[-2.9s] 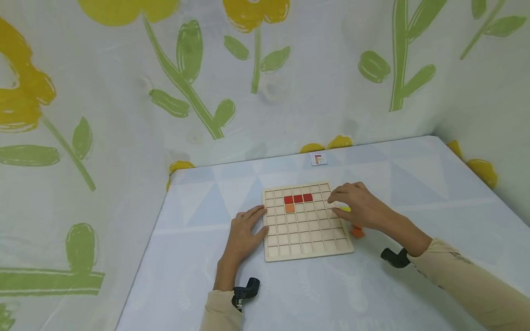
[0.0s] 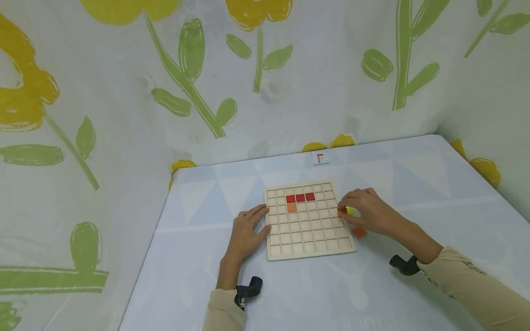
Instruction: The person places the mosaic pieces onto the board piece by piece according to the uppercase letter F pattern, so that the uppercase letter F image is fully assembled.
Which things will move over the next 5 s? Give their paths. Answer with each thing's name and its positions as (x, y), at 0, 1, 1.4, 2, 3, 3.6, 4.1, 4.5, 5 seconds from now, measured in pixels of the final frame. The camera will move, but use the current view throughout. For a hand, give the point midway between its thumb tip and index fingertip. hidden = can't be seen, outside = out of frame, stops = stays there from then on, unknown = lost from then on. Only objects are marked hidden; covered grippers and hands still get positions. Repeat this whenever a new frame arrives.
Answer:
orange square mosaic tile: (341, 212) (321, 207) (313, 208) (301, 211) (294, 214) stops
right hand: (341, 216) (319, 214) (311, 213) (298, 217) (292, 220) (298, 217) (321, 216) (312, 219) (300, 219)

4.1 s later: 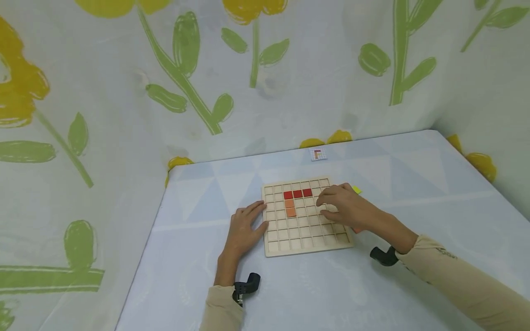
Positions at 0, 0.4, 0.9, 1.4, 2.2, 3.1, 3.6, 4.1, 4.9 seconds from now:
orange square mosaic tile: (356, 227) (356, 227) (356, 227) (356, 227) (356, 227) (357, 229) (352, 222) (334, 217) (314, 218)
right hand: (318, 212) (309, 215) (297, 216) (326, 212) (354, 228) (358, 232) (353, 225) (335, 221) (314, 220)

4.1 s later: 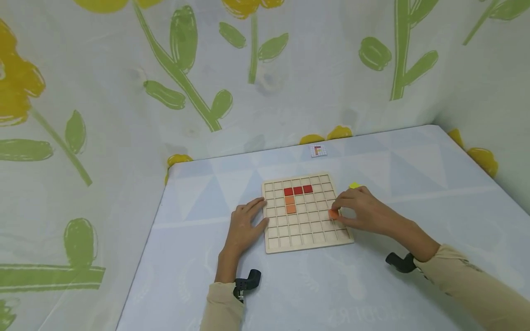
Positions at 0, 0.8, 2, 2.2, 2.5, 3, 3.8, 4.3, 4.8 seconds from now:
orange square mosaic tile: (334, 214) (314, 215) (295, 218) stops
right hand: (335, 218) (314, 217) (293, 220) (293, 221) (292, 223) (295, 223) (295, 227) (297, 226) (327, 205)

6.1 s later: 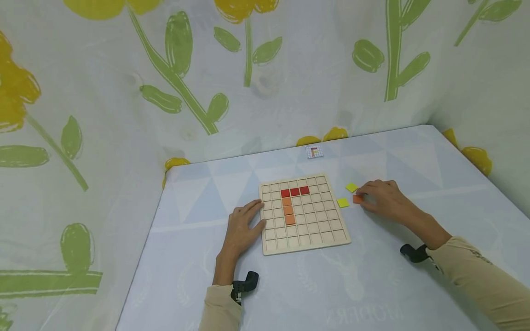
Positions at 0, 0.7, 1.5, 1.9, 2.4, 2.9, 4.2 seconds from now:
orange square mosaic tile: (358, 199) (348, 201) (323, 208) (314, 215) (303, 219) (296, 223) (290, 229)
right hand: (358, 201) (350, 205) (325, 213) (315, 218) (304, 223) (295, 228) (294, 231)

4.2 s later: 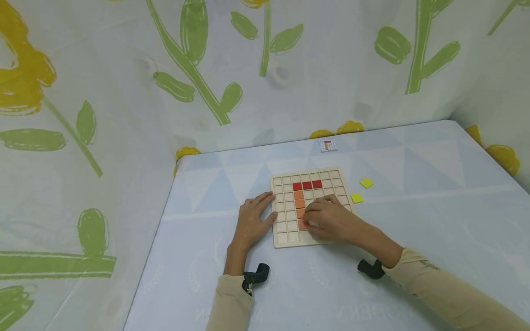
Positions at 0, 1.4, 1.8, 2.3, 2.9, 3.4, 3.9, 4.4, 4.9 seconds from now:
yellow square mosaic tile: (357, 198) (358, 198) (358, 199) (359, 198) (352, 197) (344, 197) (337, 198) (331, 200) (326, 201)
right hand: (306, 226) (358, 200) (359, 200) (361, 201) (353, 200) (345, 199) (338, 201) (332, 203) (327, 204)

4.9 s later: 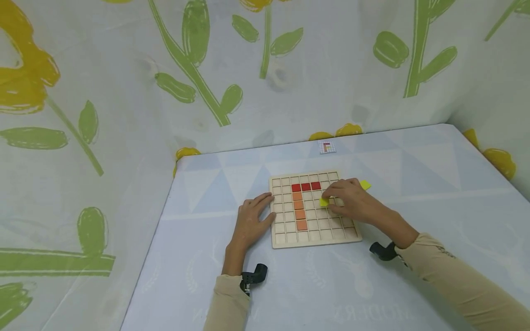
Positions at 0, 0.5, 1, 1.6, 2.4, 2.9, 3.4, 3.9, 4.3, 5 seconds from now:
yellow square mosaic tile: (324, 202) (318, 203) (316, 204) (311, 204) stops
right hand: (325, 205) (319, 206) (317, 206) (312, 207) (314, 206) (313, 211) (328, 197) (355, 187) (365, 186) (367, 186)

